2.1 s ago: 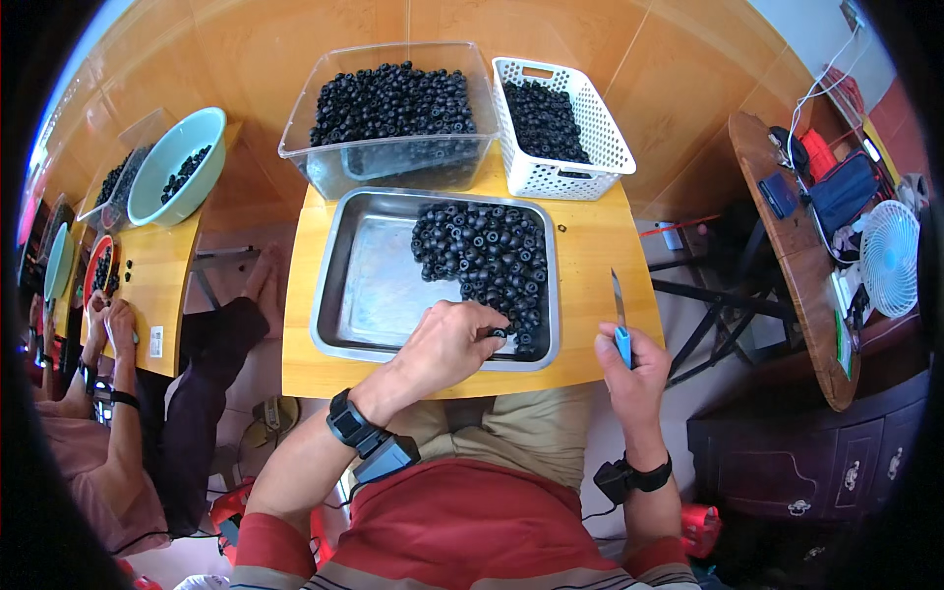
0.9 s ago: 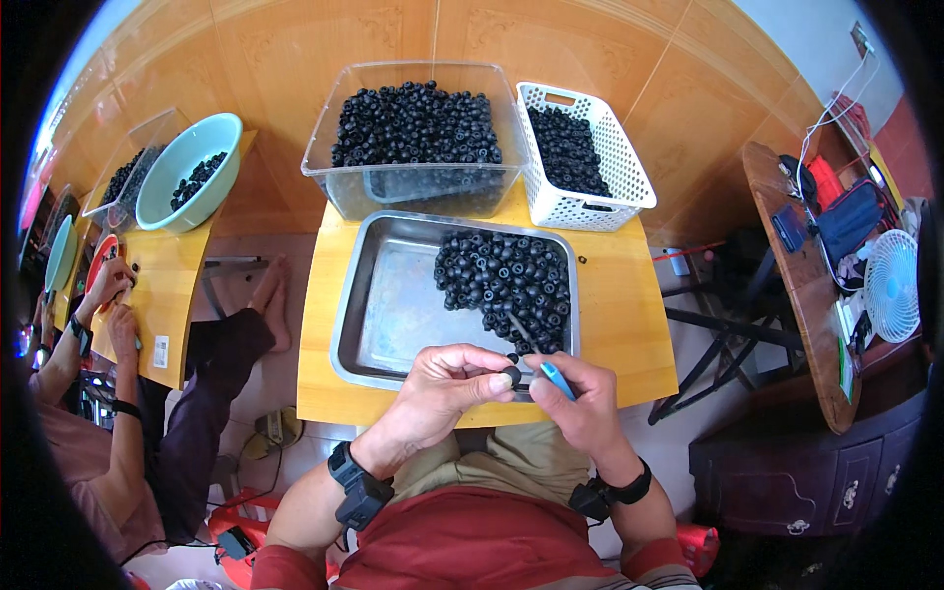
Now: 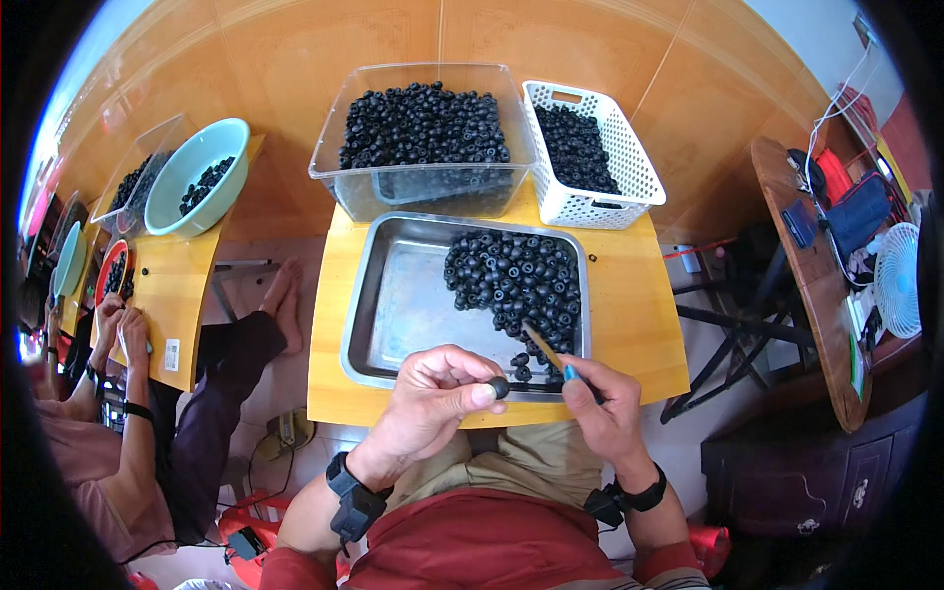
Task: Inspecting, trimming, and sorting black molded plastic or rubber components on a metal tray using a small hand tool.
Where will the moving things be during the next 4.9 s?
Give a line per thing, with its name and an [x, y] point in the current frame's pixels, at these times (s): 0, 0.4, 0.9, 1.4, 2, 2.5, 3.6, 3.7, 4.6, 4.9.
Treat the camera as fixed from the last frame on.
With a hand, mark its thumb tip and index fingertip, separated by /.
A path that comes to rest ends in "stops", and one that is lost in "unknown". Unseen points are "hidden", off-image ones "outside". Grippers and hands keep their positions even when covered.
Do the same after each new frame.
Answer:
small knife with blue handle: [562, 367] [531, 395] [530, 409] [644, 163] [627, 293] [610, 324] [560, 354] [555, 356] [548, 380] [539, 396]
small black molded cap: [499, 388] [511, 402] [518, 416] hidden hidden hidden hidden hidden hidden hidden
small black molded cap: hidden hidden hidden hidden hidden hidden [534, 369] [531, 369] [511, 376] [508, 380]
left hand: [487, 397]/[487, 383] [498, 404]/[496, 385] [504, 414]/[504, 394] [520, 397]/[510, 384] [521, 366]/[519, 351] [521, 357]/[517, 348] [516, 373]/[529, 357] [514, 372]/[525, 359] [497, 378]/[488, 361] [493, 382]/[486, 362]
right hand: [558, 388]/[560, 359] [512, 414]/[504, 385] [515, 429]/[507, 403] [629, 170]/[640, 157] [611, 310]/[616, 293] [593, 340]/[595, 324] [530, 383]/[535, 353] [526, 384]/[532, 356] [539, 395]/[537, 368] [537, 415]/[537, 380]

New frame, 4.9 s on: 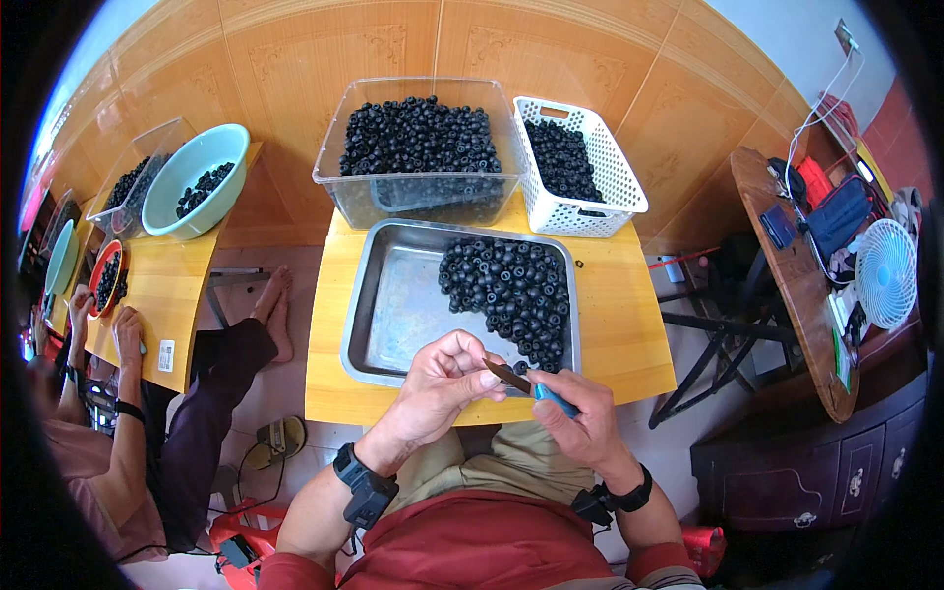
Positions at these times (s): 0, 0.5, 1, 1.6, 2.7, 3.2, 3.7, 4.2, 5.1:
small knife with blue handle: [534, 389] [562, 379] [535, 406] [534, 408] [630, 192] [599, 276] [607, 322] [574, 353] [560, 346]
small black molded cap: [504, 373] [500, 385] [497, 392] [503, 407] hidden hidden hidden hidden hidden
left hand: [490, 375]/[483, 357] [489, 385]/[463, 367] [484, 392]/[460, 376] [488, 405]/[463, 387] [510, 390]/[497, 384] [522, 373]/[526, 358] [521, 371]/[530, 356] [517, 347]/[520, 333] [512, 365]/[522, 355]
right hand: [533, 407]/[531, 375] [568, 392]/[562, 365] [533, 424]/[532, 392] [513, 423]/[509, 385] [606, 205]/[618, 192] [583, 283]/[591, 267] [589, 331]/[593, 316] [557, 369]/[560, 346] [540, 365]/[532, 357]

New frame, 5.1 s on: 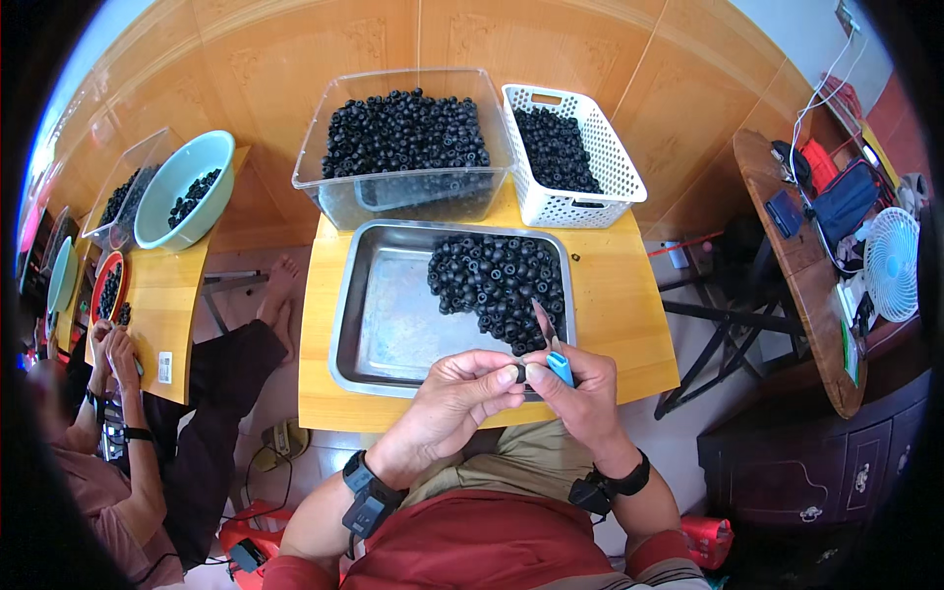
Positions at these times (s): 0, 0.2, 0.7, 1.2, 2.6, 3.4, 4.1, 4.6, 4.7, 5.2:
small knife with blue handle: [553, 350] [553, 352] [525, 386] [526, 389] [617, 207] [621, 321] [611, 338] [553, 364] [545, 366] [544, 349]
small black molded cap: [519, 373] [510, 369] [493, 359] [487, 365] hidden hidden hidden hidden hidden hidden
small black molded cap: hidden hidden hidden hidden hidden hidden [529, 358] [514, 352] [515, 354] [511, 369]
left hand: [502, 371]/[513, 360] [490, 369]/[502, 358] [474, 362]/[484, 347] [471, 370]/[480, 356] [503, 398]/[503, 385] [539, 377]/[529, 365] [525, 369]/[526, 360] [503, 350]/[512, 344] [499, 353]/[513, 343] [494, 368]/[508, 357]
right hand: [531, 371]/[523, 361] [536, 373]/[531, 355] [524, 402]/[529, 369] [522, 407]/[530, 375] [593, 219]/[605, 205] [605, 334]/[607, 319] [594, 352]/[596, 339] [540, 379]/[543, 359] [529, 380]/[533, 359] [524, 370]/[520, 358]

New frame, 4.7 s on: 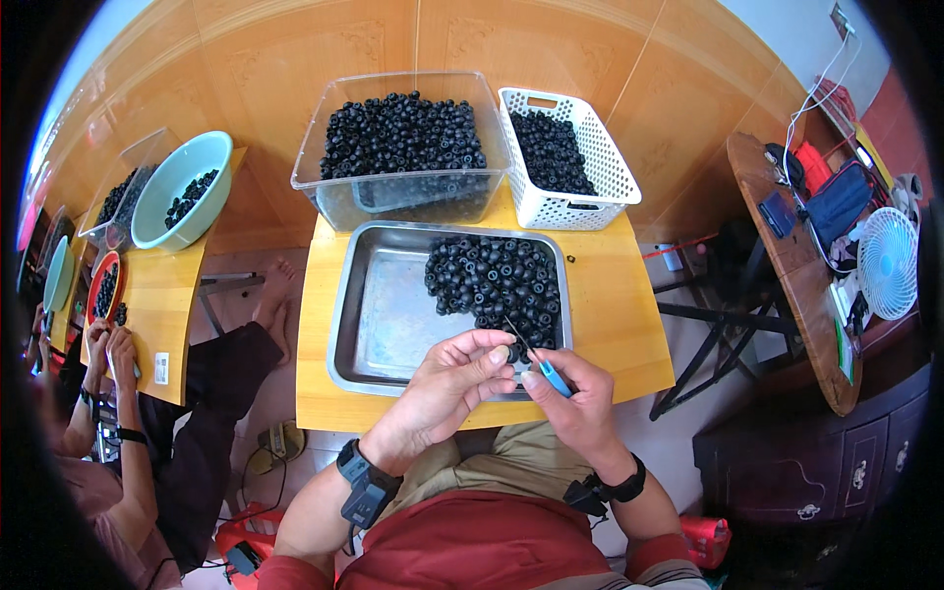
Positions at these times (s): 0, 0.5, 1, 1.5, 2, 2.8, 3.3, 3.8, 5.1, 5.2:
small knife with blue handle: [541, 364] [541, 348] [517, 380] [518, 385] [516, 372] [581, 284] [616, 234] [621, 333] [578, 349] [573, 349]
small black molded cap: [512, 353] [508, 368] [486, 353] [483, 362] [480, 371] [561, 283] hidden hidden hidden hidden
left hand: [497, 352]/[509, 342] [491, 367]/[505, 356] [469, 357]/[484, 343] [465, 364]/[478, 352] [461, 372]/[473, 361] [487, 383]/[484, 380] [513, 393]/[505, 382] [530, 376]/[534, 365] [523, 379]/[533, 367] [518, 382]/[528, 368]
right hand: [526, 378]/[530, 358] [521, 368]/[517, 356] [510, 398]/[518, 366] [512, 402]/[520, 372] [498, 395]/[500, 361] [554, 294]/[561, 279] [604, 243]/[611, 232] [603, 347]/[606, 333] [549, 375]/[540, 371] [545, 377]/[536, 371]

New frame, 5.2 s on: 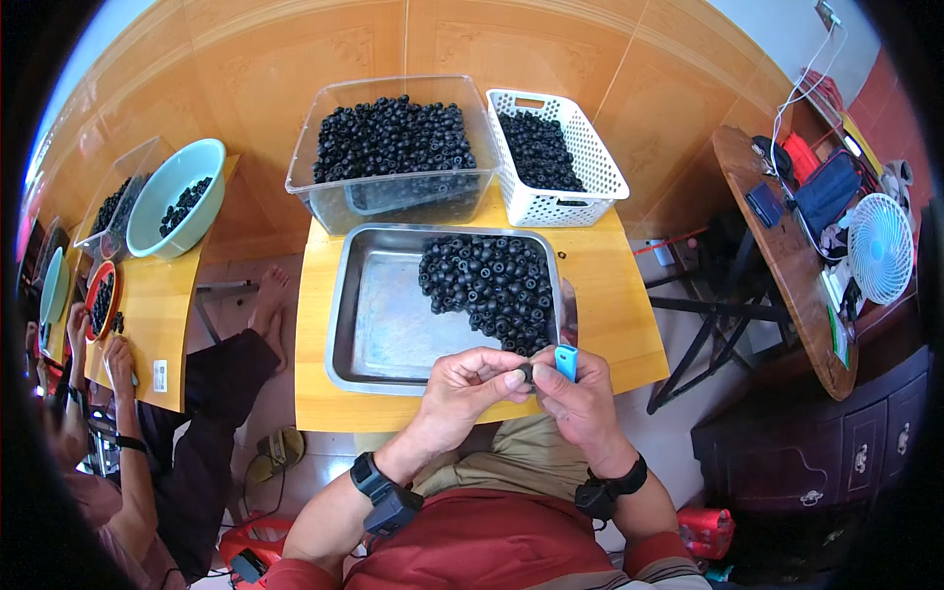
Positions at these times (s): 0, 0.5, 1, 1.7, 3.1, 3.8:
small knife with blue handle: [566, 342] [531, 371] [524, 387] [524, 396] [496, 370] [555, 316]
small black molded cap: [527, 373] [496, 366] [490, 366] [479, 375] [470, 402] [534, 316]
left hand: [514, 376]/[523, 363] [478, 369]/[490, 356] [473, 371]/[481, 359] [462, 381]/[469, 368] [454, 401]/[461, 393] [472, 395]/[477, 388]
right hand: [540, 370]/[531, 366] [532, 386]/[529, 362] [525, 404]/[526, 373] [520, 412]/[524, 381] [476, 399]/[471, 385] [534, 326]/[536, 314]

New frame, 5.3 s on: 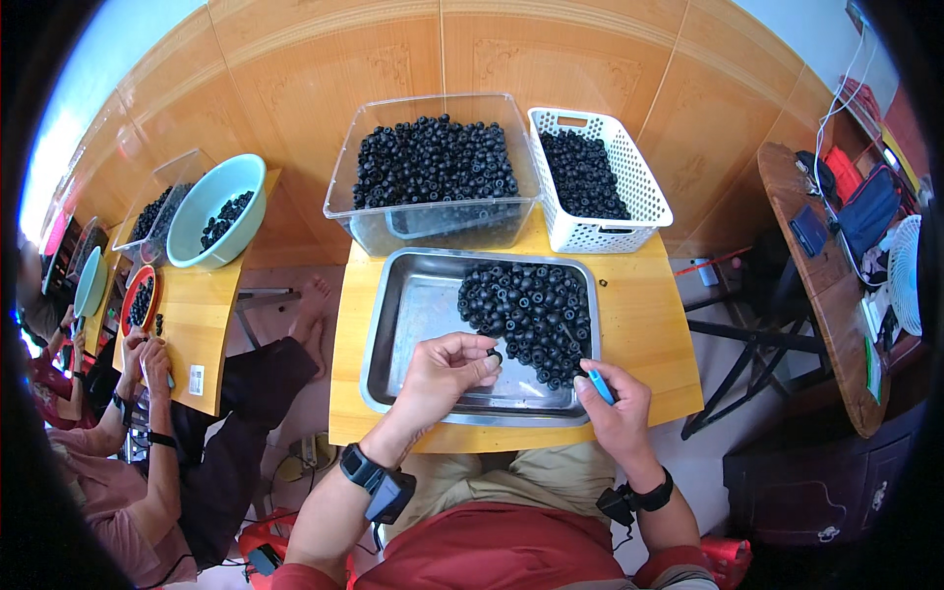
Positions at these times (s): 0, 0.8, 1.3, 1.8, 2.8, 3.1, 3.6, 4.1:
small knife with blue handle: [590, 370] [539, 398] [539, 407] [584, 375] [632, 188] [591, 272] [579, 338] [580, 358]
small black molded cap: [494, 357] [495, 369] [495, 379] [495, 409] hidden hidden hidden hidden
left hand: [491, 360]/[496, 345] [481, 377]/[487, 361] [480, 383]/[488, 369] [479, 414]/[492, 400] [482, 370]/[480, 362] [482, 348]/[478, 331] [485, 343]/[476, 335] [483, 362]/[479, 353]
right hand: [580, 382]/[584, 367] [535, 415]/[543, 385] [534, 423]/[544, 391] [578, 389]/[584, 367] [616, 188]/[630, 177] [578, 281]/[589, 262] [565, 351]/[574, 330] [564, 373]/[572, 349]

